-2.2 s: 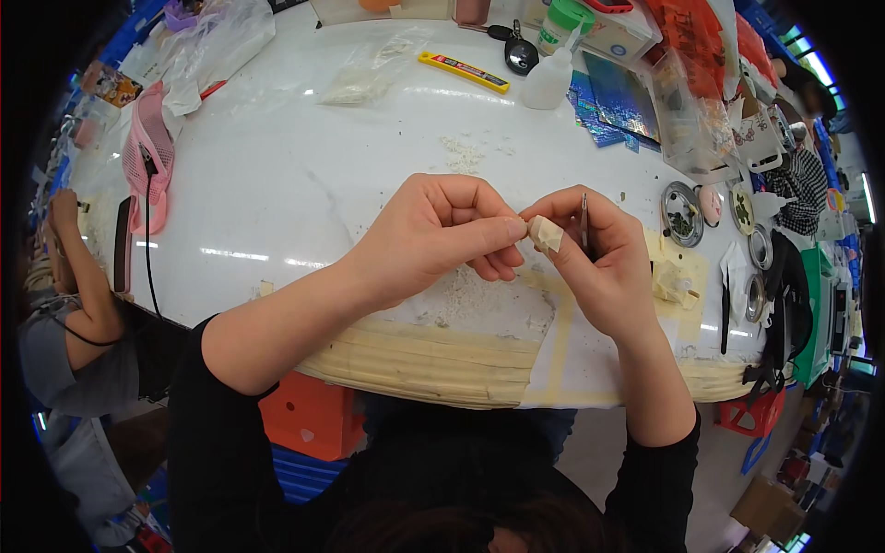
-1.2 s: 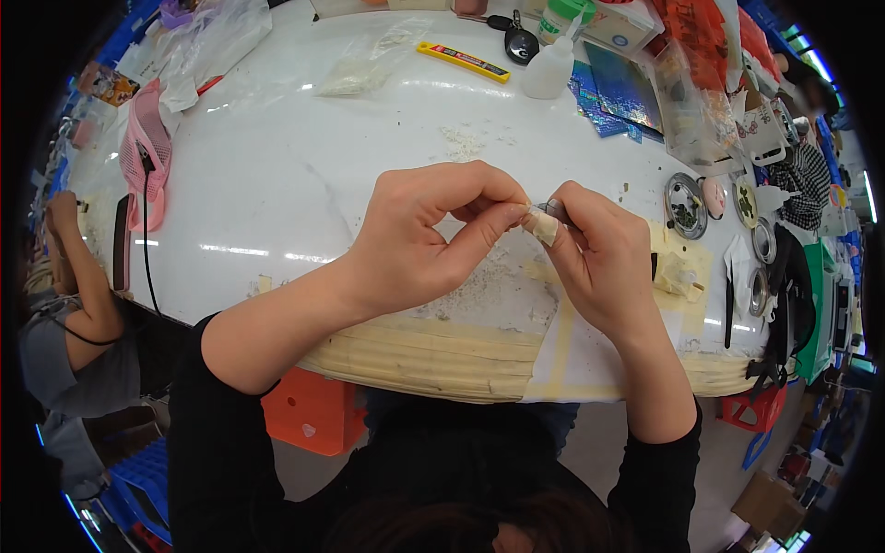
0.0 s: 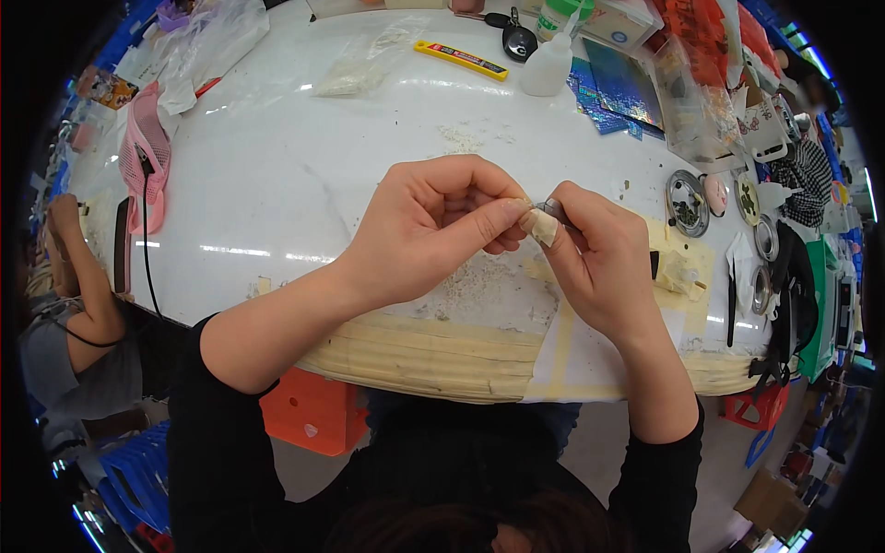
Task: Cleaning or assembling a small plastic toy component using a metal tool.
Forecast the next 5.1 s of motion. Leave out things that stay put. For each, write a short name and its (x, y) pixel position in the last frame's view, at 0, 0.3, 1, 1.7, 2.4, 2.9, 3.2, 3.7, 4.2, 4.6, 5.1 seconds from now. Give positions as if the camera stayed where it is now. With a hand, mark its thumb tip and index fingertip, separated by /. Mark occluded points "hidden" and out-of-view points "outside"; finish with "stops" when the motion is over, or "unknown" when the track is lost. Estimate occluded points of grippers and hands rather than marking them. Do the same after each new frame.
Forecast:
small metal craft knife: (555, 209) (554, 207) (590, 213) (587, 220) (557, 208) (556, 210) (553, 214) (574, 234) (584, 227) (588, 231) (577, 231)
tiny cream plastic part: (531, 203) (533, 200) (520, 190) (520, 188) (535, 203) (534, 205) (533, 205) (518, 185) (516, 186) (522, 195) (516, 179)
left hand: (512, 208)/(522, 211) (511, 203)/(527, 206) (507, 190)/(509, 204) (509, 194)/(515, 197) (506, 214)/(524, 202) (506, 217)/(525, 204) (505, 216)/(523, 204) (505, 188)/(508, 203) (508, 194)/(509, 203) (513, 202)/(517, 211) (502, 180)/(515, 193)
right hand: (531, 225)/(559, 228) (532, 223)/(558, 230) (540, 212)/(536, 200) (547, 230)/(536, 189) (528, 222)/(561, 223) (530, 223)/(559, 224) (529, 226)/(555, 228) (555, 237)/(528, 191) (563, 229)/(533, 190) (571, 233)/(532, 180) (563, 240)/(522, 174)

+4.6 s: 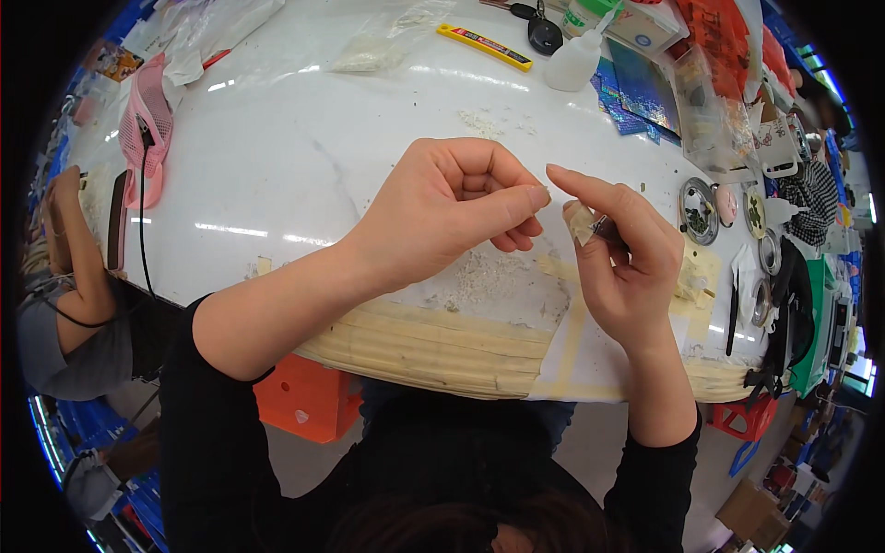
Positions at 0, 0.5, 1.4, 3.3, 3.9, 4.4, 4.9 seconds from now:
small metal craft knife: (608, 231) (597, 229) (620, 226) (579, 211) (578, 216) stops
tiny cream plastic part: (546, 188) (540, 172) (555, 192) hidden (557, 210) stops
left hand: (538, 195)/(539, 204) (528, 171)/(537, 186) (542, 195)/(549, 203) unknown
right hand: (589, 231)/(557, 174) (581, 237)/(547, 167) (576, 213)/(568, 193) (548, 222)/(576, 224) (564, 227)/(577, 229) (556, 224)/(581, 227) (556, 230)/(575, 228)

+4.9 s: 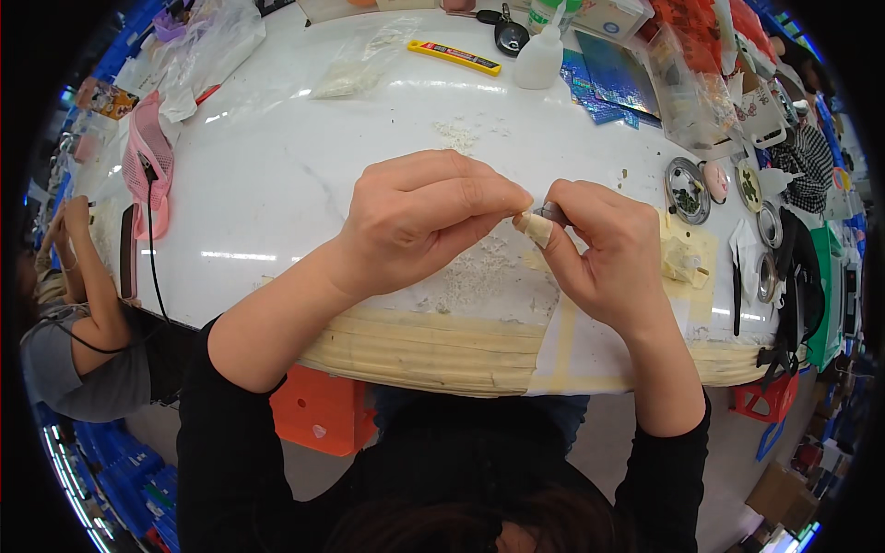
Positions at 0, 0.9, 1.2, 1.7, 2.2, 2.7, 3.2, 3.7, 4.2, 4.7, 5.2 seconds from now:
small metal craft knife: (553, 212) (561, 197) (561, 198) (559, 198) (567, 201) (574, 209) (574, 208) (572, 211) (570, 208) (552, 191) (551, 193)
tiny cream plastic part: hidden hidden hidden (504, 201) (522, 195) (518, 206) (527, 200) (520, 195) (520, 195) (515, 182) (524, 190)
left hand: (491, 205)/(519, 193) (479, 200)/(479, 192) (490, 236)/(490, 226) (492, 209)/(489, 203) (500, 185)/(507, 174) (509, 198)/(498, 187) (513, 207)/(519, 204) (506, 206)/(507, 208) (501, 206)/(504, 204) (500, 196)/(506, 188) (497, 197)/(515, 186)
right hand: (535, 224)/(553, 220) (533, 210)/(561, 212) (537, 211)/(559, 210) (534, 211)/(557, 209) (546, 214)/(540, 188) (545, 220)/(532, 202) (555, 213)/(548, 197) (543, 213)/(539, 201) (538, 212)/(538, 202) (527, 207)/(559, 205) (531, 207)/(561, 207)

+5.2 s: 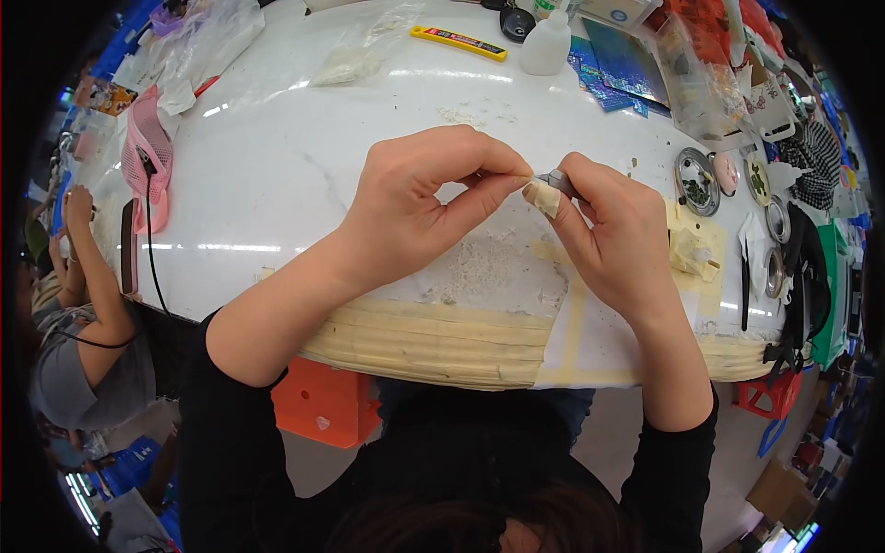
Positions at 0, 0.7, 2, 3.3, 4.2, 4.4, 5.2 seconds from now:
small metal craft knife: (560, 181) (561, 185) (568, 179) (576, 205) (583, 183) (564, 177) (559, 186)
left hand: (504, 184)/(523, 173) (504, 186)/(524, 173) (508, 165)/(508, 175) (513, 185)/(523, 185) (510, 190)/(521, 180) stops
right hand: (540, 195)/(570, 196) (542, 197)/(565, 200) (547, 199)/(560, 189) (559, 212)/(523, 174) (549, 204)/(544, 176) (531, 200)/(566, 190) (528, 200)/(564, 200)

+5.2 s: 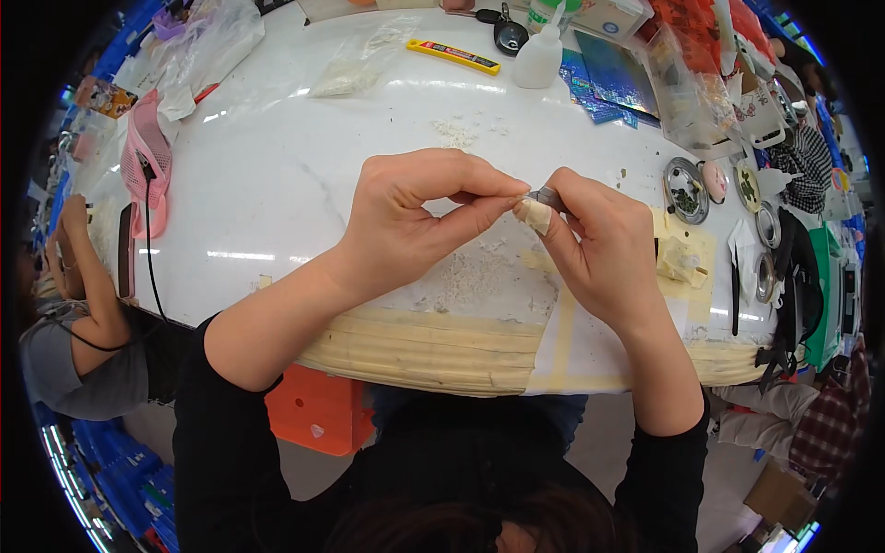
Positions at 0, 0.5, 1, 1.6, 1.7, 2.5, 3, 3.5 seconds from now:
tiny cream plastic part: (527, 194) (528, 196) (528, 198) (528, 196) (528, 198) (459, 149) hidden hidden
tiny cream plastic part: hidden hidden hidden hidden hidden hidden (492, 248) (510, 188)
left hand: (497, 202)/(520, 188) (496, 202)/(523, 188) (494, 204)/(522, 189) (493, 205)/(521, 190) (493, 204)/(521, 190) (451, 161)/(452, 152) (475, 247)/(476, 235) (494, 195)/(499, 191)

